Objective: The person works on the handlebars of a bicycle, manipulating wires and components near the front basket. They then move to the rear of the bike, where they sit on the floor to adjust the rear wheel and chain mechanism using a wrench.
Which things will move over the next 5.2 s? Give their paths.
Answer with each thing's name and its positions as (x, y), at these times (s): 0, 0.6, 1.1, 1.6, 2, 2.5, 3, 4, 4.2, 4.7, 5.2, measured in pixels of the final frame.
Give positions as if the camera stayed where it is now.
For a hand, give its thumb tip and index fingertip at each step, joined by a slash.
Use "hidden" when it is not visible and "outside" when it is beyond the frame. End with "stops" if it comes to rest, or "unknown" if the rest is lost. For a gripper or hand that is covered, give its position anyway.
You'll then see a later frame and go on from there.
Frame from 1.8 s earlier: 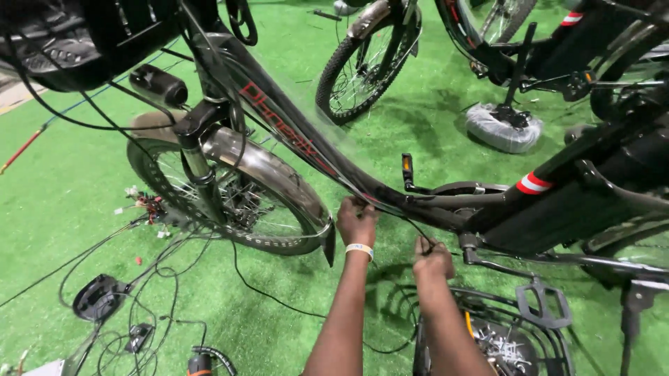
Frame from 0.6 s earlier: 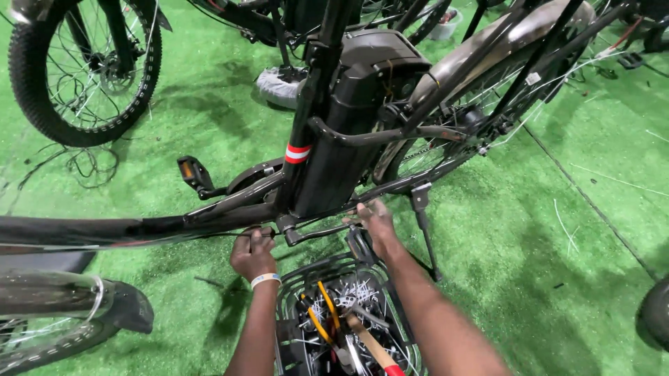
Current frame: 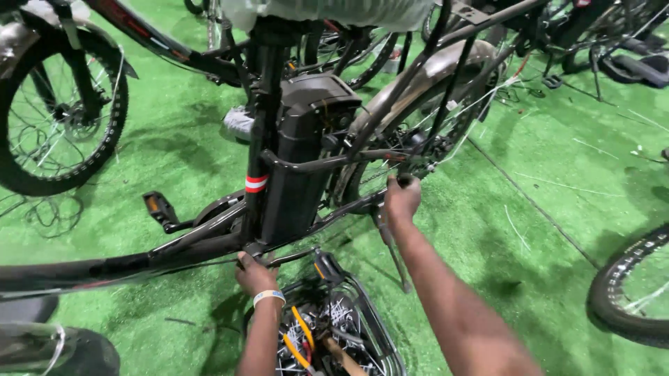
thin black brake cable: (319, 227) (329, 216) (355, 207) (321, 227) (321, 216) (325, 220) (316, 219) (300, 224) (300, 225) (321, 221) (348, 200)
left hand: (240, 253)/(243, 256) (265, 236)/(265, 244) (258, 248)/(257, 272) (236, 253)/(224, 254) (181, 259)/(173, 265) (203, 272)/(197, 266) (233, 249)/(225, 251) (243, 245)/(241, 244) (242, 242)/(240, 241) (263, 241)/(253, 242) (348, 218)/(342, 219)
right hand: (390, 175)/(400, 176) (395, 171)/(388, 175) (442, 127)/(441, 126) (385, 187)/(391, 180) (386, 169)/(382, 171) (379, 192)/(377, 197) (383, 178)/(382, 183) (333, 213)/(333, 209) (338, 212)/(341, 211) (367, 192)/(366, 191) (395, 159)/(387, 165)

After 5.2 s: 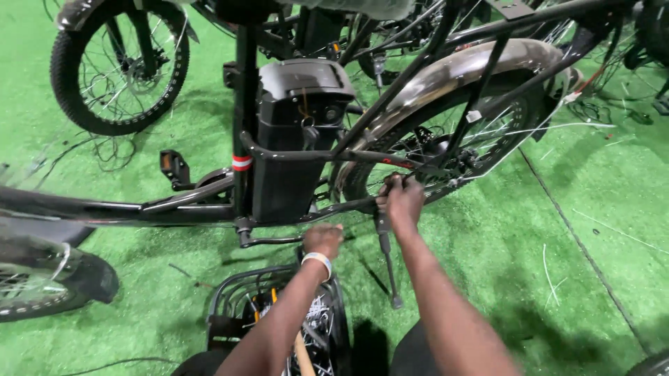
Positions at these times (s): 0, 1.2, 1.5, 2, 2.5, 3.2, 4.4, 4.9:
thin black brake cable: (340, 212) (295, 219) (297, 220) (296, 221) (293, 222) (347, 212) (396, 183) (425, 174)
left hand: (339, 231)/(335, 229) (226, 227)/(225, 234) (214, 225)/(213, 222) (220, 225)/(212, 227) (218, 226)/(215, 226) (289, 218)/(274, 209) (462, 152)/(451, 156) (474, 136)/(462, 154)
right hand: (396, 179)/(387, 184) (328, 212)/(333, 211) (329, 217)/(330, 215) (333, 218)/(340, 220) (334, 219)/(340, 219) (391, 201)/(389, 206) (510, 153)/(513, 147) (495, 148)/(501, 134)

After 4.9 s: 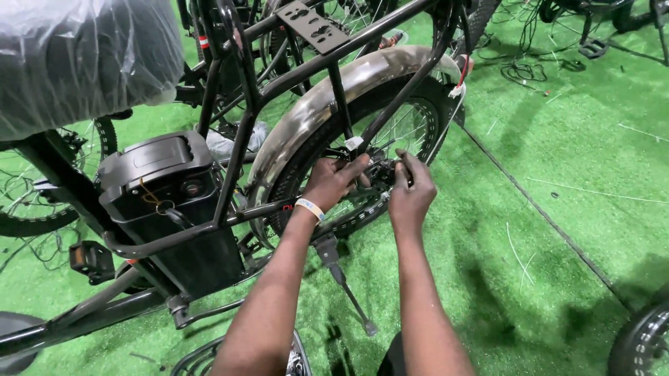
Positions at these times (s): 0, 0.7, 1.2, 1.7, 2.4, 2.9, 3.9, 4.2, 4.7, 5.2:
thin black brake cable: (332, 214) (368, 164) (369, 159) (370, 161) (366, 161) (365, 165) (383, 166) (384, 169) (386, 173) (369, 174)
left hand: (366, 163)/(363, 184) (362, 162)/(351, 168) (360, 162)/(353, 165) (356, 163)/(354, 162) (355, 164)/(349, 161) (350, 163)/(344, 165) (356, 174)/(345, 178) (366, 176)/(350, 182) (359, 175)/(346, 178) (360, 174)/(347, 175)
right hand: (399, 165)/(399, 151) (392, 157)/(389, 156) (387, 160)/(382, 161) (385, 158)/(381, 163) (394, 177)/(375, 166) (396, 172)/(375, 161) (409, 175)/(402, 166) (418, 175)/(408, 167) (437, 184)/(428, 176) (379, 170)/(375, 179)

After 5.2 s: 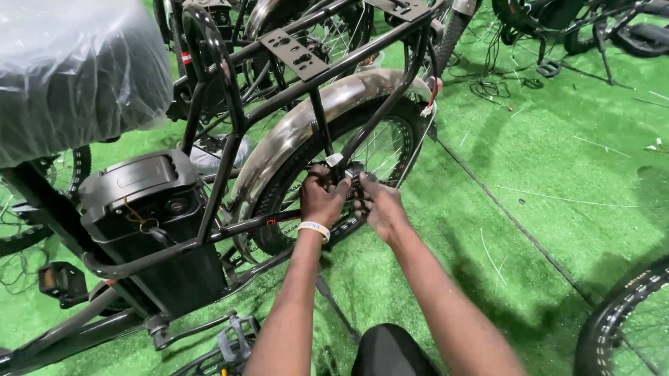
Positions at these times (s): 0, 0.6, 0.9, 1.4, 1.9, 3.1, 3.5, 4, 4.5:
thin black brake cable: (353, 182) (347, 188) (349, 183) (368, 179) (317, 224) stops
black bicycle pedal with orange reflector: (237, 338) (237, 338) (237, 338) (237, 338) (237, 338) (251, 337) stops
left hand: (345, 181)/(333, 183) (349, 182)/(339, 182) (348, 183)/(337, 183) (351, 181)/(336, 183) (287, 344)/(286, 322) (238, 361)/(232, 347) (242, 357)/(235, 342) (243, 357)/(236, 345) (247, 351)/(241, 337)
right hand: (363, 177)/(359, 187) (357, 183)/(354, 184) (359, 179)/(353, 185) (387, 187)/(387, 183) (368, 230)/(363, 230) outside outside outside outside

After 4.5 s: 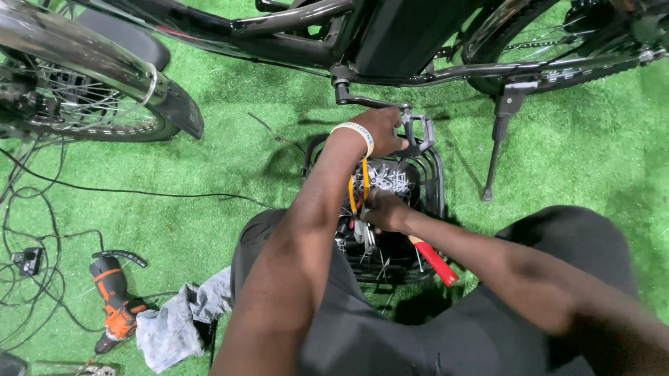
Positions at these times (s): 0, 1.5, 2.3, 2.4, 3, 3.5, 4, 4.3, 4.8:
hammer with red and wooden handle: (424, 251) (514, 275) hidden hidden hidden hidden hidden hidden hidden
black bicycle pedal with orange reflector: (416, 133) (424, 144) stops
left hand: (404, 144)/(395, 130) (634, 150)/(657, 144) outside outside outside outside outside outside outside
right hand: (360, 216)/(366, 208) outside outside outside outside outside outside outside outside

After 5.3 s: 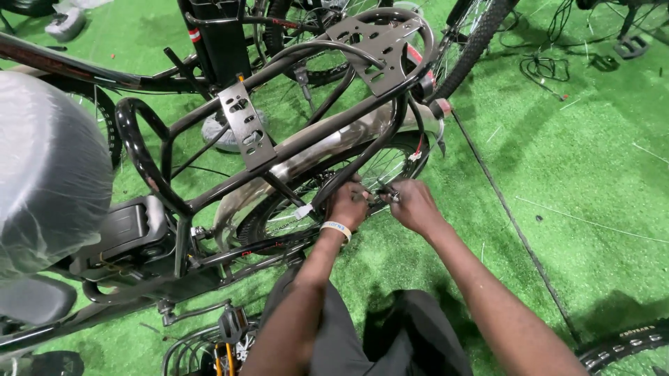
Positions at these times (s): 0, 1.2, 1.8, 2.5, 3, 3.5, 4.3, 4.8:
folding hex key multi-tool: (390, 195) (377, 205) (380, 213) (384, 281) (379, 217) (375, 212) (393, 211) (390, 202)
left hand: (365, 192)/(368, 192) (369, 197)/(370, 191) (373, 200)/(376, 199) (344, 224)/(354, 220) (360, 211)/(363, 213) (356, 215)/(359, 217) stops
right hand: (392, 200)/(390, 203) (379, 211)/(375, 210) (371, 213)/(373, 217) (382, 242)/(385, 244) (369, 221)/(371, 218) (378, 216)/(377, 210) (390, 211)/(386, 207) (389, 205)/(389, 205)

